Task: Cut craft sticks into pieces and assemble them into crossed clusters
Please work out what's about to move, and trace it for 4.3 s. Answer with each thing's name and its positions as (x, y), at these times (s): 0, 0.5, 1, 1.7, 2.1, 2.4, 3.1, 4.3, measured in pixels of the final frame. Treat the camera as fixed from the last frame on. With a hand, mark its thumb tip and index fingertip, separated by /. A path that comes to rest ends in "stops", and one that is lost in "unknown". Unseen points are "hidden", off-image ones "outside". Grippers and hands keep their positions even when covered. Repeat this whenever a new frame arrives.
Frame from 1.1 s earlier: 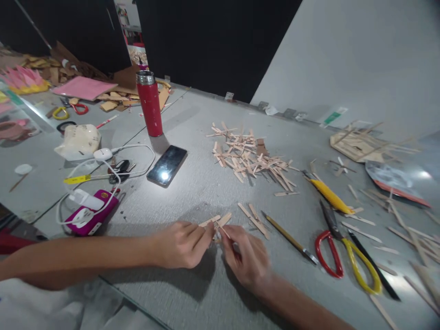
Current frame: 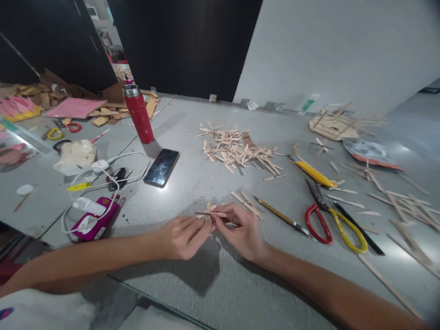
crossed craft stick cluster: (211, 216) (209, 214) (207, 218) (208, 220) (208, 222) (208, 219) (201, 208) (202, 210)
left hand: (209, 230)/(215, 226) (204, 232)/(213, 225) (211, 220)/(204, 204) (219, 227)/(211, 204) (220, 231)/(212, 209) (219, 226)/(212, 205) (207, 200)/(200, 194) (208, 201)/(204, 194)
right hand: (213, 215)/(214, 218) (213, 214)/(205, 211) (217, 218)/(207, 213) (218, 221)/(208, 217) (215, 218)/(208, 220) (216, 219)/(206, 219) (219, 227)/(211, 230) (220, 210)/(218, 200)

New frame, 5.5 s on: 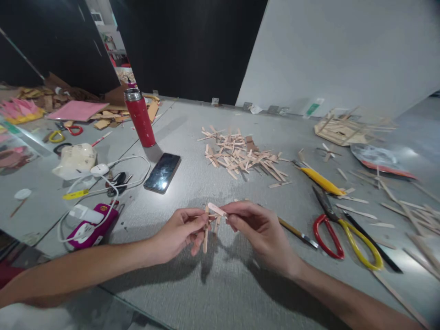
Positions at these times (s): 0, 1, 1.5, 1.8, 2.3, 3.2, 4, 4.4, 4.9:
crossed craft stick cluster: (208, 223) (212, 229) (211, 227) (213, 222) (213, 226) (215, 227) stops
crossed pair of craft sticks: (219, 212) (215, 217) (217, 219) (219, 215) (214, 225) (215, 228) stops
left hand: (213, 216)/(214, 227) (222, 233)/(213, 212) (216, 223)/(218, 224) (218, 229)/(223, 219) (219, 232)/(218, 225) (220, 232)/(212, 224) (222, 239)/(214, 227) (222, 238)/(217, 231) (221, 235)/(218, 230)
right hand: (227, 216)/(219, 212) (224, 224)/(219, 222) (218, 225)/(221, 223) (220, 221)/(220, 218) (217, 229)/(222, 233) (220, 230)/(222, 235) (221, 231)/(224, 235) (219, 232)/(224, 238) (218, 231)/(221, 238)

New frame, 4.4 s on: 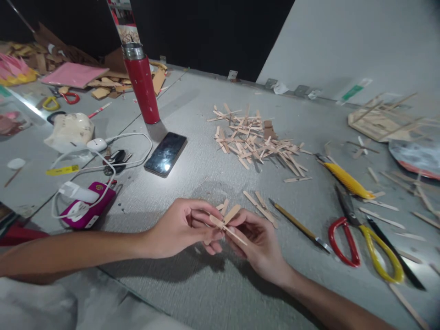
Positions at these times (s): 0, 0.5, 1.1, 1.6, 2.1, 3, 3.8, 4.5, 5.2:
crossed craft stick cluster: (224, 225) (224, 223) (224, 223) (225, 224) (218, 215) (221, 220) (220, 216) stops
crossed pair of craft sticks: (225, 226) (224, 224) (225, 223) (225, 225) (218, 215) hidden hidden hidden hidden
left hand: (229, 235)/(222, 226) (228, 232)/(224, 224) (227, 230)/(223, 222) (229, 232)/(223, 224) (224, 220)/(219, 218) (221, 226)/(219, 194) (214, 219)/(213, 198) (215, 219)/(225, 220) (212, 217)/(216, 206)
right hand: (225, 227)/(229, 233) (224, 226)/(226, 232) (228, 228)/(228, 233) (225, 225)/(228, 235) (226, 221)/(224, 218) (235, 228)/(219, 227) (229, 228)/(224, 218) (228, 212)/(227, 191) (229, 216)/(227, 218)

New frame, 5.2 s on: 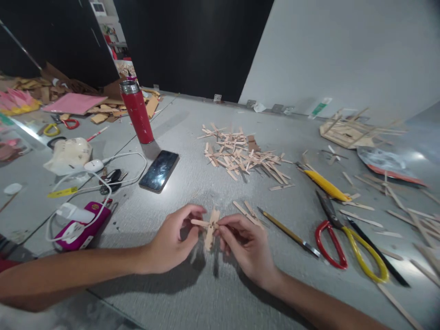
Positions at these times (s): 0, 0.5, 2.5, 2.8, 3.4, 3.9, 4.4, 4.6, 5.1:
left hand: (204, 229)/(208, 218) (215, 235)/(214, 228) (207, 223)/(197, 204) (207, 227)/(197, 202) (203, 233)/(207, 217) (201, 229)/(207, 220) (203, 230)/(206, 220) (205, 231)/(207, 226) (202, 223)/(204, 228)

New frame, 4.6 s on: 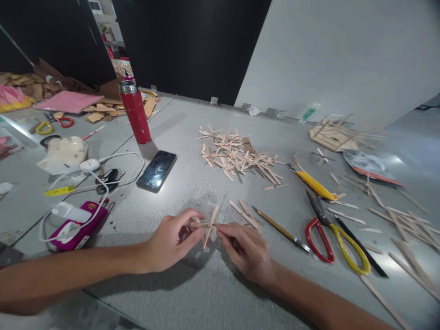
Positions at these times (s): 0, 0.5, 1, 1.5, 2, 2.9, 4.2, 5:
left hand: (203, 228)/(204, 224) (200, 221)/(201, 226) (200, 220)/(195, 208) (206, 226)/(202, 215) (209, 223)/(206, 233) (205, 233)/(204, 234) (208, 214)/(205, 231) (208, 221)/(202, 225)
right hand: (221, 233)/(215, 232) (220, 233)/(211, 227) (220, 226)/(211, 223) (221, 226)/(213, 224) (220, 225)/(212, 222) (223, 236)/(216, 236) (217, 232)/(213, 227) (214, 236)/(213, 231)

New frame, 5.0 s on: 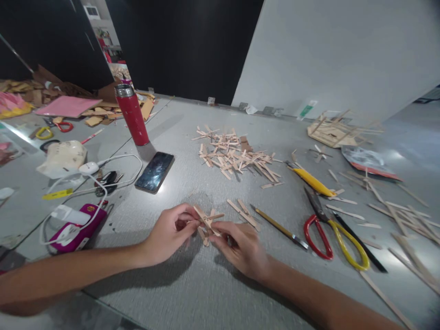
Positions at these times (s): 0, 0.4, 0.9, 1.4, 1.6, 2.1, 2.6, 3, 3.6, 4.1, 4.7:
left hand: (205, 220)/(199, 224) (200, 226)/(201, 229) (198, 222)/(201, 226) (197, 224)/(202, 227) (196, 219)/(202, 228) (201, 227)/(203, 226) (199, 227)/(205, 226) (201, 228)/(202, 230) stops
right hand: (211, 235)/(210, 231) (212, 241)/(210, 238) (211, 240)/(208, 238) (215, 247)/(203, 239) (217, 227)/(211, 218) (218, 229)/(211, 221) stops

